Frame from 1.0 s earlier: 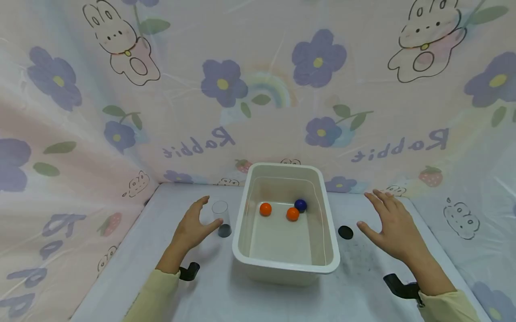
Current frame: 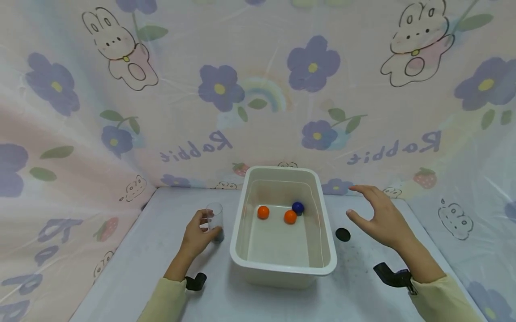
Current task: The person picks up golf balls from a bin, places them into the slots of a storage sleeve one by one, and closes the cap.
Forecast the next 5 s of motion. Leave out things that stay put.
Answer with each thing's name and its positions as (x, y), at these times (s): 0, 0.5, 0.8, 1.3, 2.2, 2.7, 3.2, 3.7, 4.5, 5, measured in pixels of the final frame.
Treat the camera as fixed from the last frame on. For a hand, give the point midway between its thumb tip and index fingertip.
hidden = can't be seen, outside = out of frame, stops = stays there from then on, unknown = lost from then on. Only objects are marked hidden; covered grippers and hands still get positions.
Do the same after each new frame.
orange golf ball: (263, 212) (263, 212) (263, 212) (263, 212) (263, 212) (263, 212) (261, 212) (261, 212) (267, 204) (266, 196)
right hand: (352, 202) (325, 181) (303, 179) (277, 189) (261, 199) (264, 206) (264, 210) (261, 213) (268, 207) (266, 198)

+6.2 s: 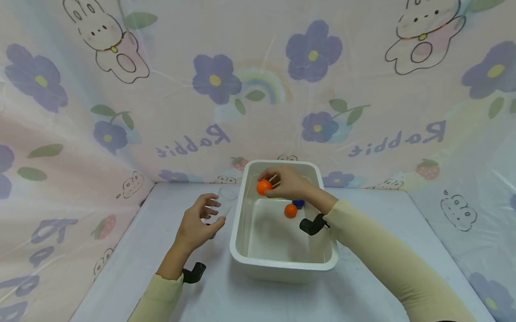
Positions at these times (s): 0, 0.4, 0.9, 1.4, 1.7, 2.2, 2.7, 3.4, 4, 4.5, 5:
orange golf ball: (264, 187) (254, 189) (249, 195) (247, 199) (246, 201) (246, 204) (237, 211) (213, 224) (210, 226) (207, 226) (205, 227)
left hand: (223, 210) (227, 210) (232, 211) (232, 213) (233, 214) (233, 215) (234, 216) (233, 215) (230, 216) (227, 217) (225, 217)
right hand: (263, 189) (255, 190) (249, 196) (247, 200) (246, 202) (246, 204) (249, 204) (253, 201) (265, 202) (271, 204) (278, 205)

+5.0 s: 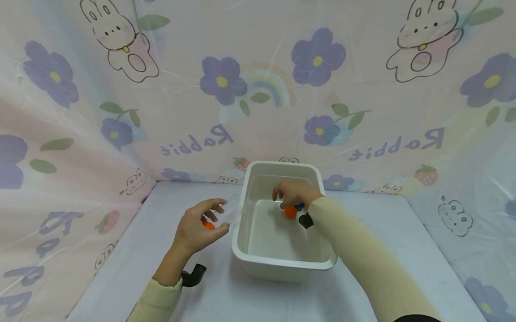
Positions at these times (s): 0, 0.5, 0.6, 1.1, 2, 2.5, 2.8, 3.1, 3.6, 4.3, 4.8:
orange golf ball: (290, 212) (290, 212) (290, 212) (290, 213) (277, 212) (277, 212) (276, 211) (274, 209) (276, 206) (275, 196) (268, 193)
right hand: (280, 205) (280, 209) (282, 209) (286, 211) (280, 215) (280, 216) (280, 215) (277, 214) (276, 208) (274, 200) (268, 196)

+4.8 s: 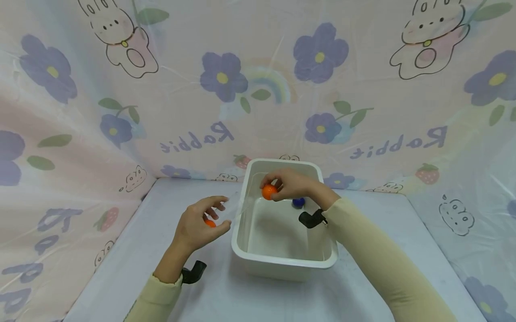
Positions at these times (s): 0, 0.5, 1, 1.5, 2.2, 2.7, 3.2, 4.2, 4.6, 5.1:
clear plastic storage sleeve: (227, 211) (228, 212) (231, 213) (233, 213) (235, 215) (236, 215) (231, 216) (223, 216) stops
orange golf ball: (269, 191) (261, 194) (253, 200) (251, 202) (248, 208) (230, 221) (225, 221) (218, 221) stops
right hand: (268, 195) (261, 197) (254, 202) (252, 205) (253, 206) (254, 205) (267, 199) (284, 200) (287, 200) (284, 203)

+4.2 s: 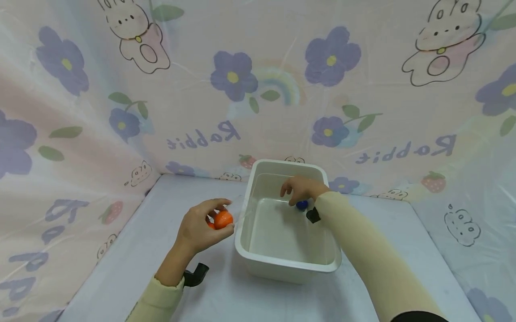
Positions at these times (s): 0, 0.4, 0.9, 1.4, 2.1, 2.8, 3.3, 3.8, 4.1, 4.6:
blue golf ball: (302, 205) (302, 205) (302, 205) (298, 206) (293, 207) (288, 206) (284, 199) (282, 196) stops
right hand: (289, 201) (291, 202) (288, 205) (290, 207) (292, 207) (288, 207) (283, 202) (280, 199) stops

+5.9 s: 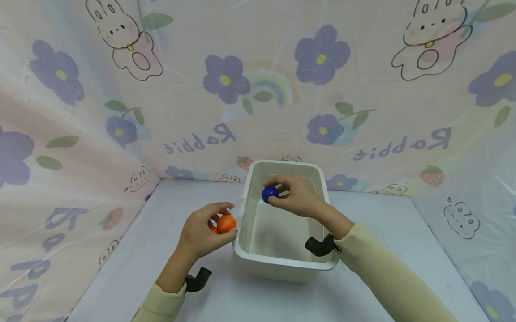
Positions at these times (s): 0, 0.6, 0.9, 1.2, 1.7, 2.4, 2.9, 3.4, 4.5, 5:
clear plastic storage sleeve: (232, 218) (235, 218) (235, 220) (236, 221) (236, 222) (237, 223) (237, 223) (234, 223) (223, 220) (219, 220)
orange golf ball: (227, 224) (228, 224) (229, 224) (230, 225) (231, 227) (232, 228) (232, 227) (230, 226) (220, 224) (216, 224)
blue golf ball: (270, 194) (262, 204) (259, 206) (257, 207) (255, 210) (256, 211) (248, 217) (245, 215) (234, 212) (230, 212)
left hand: (236, 220) (239, 221) (239, 221) (240, 221) (240, 223) (242, 224) (242, 224) (240, 223) (229, 220) (225, 220)
right hand: (268, 195) (261, 203) (258, 205) (256, 207) (254, 210) (254, 212) (254, 212) (270, 206) (337, 196) (341, 209)

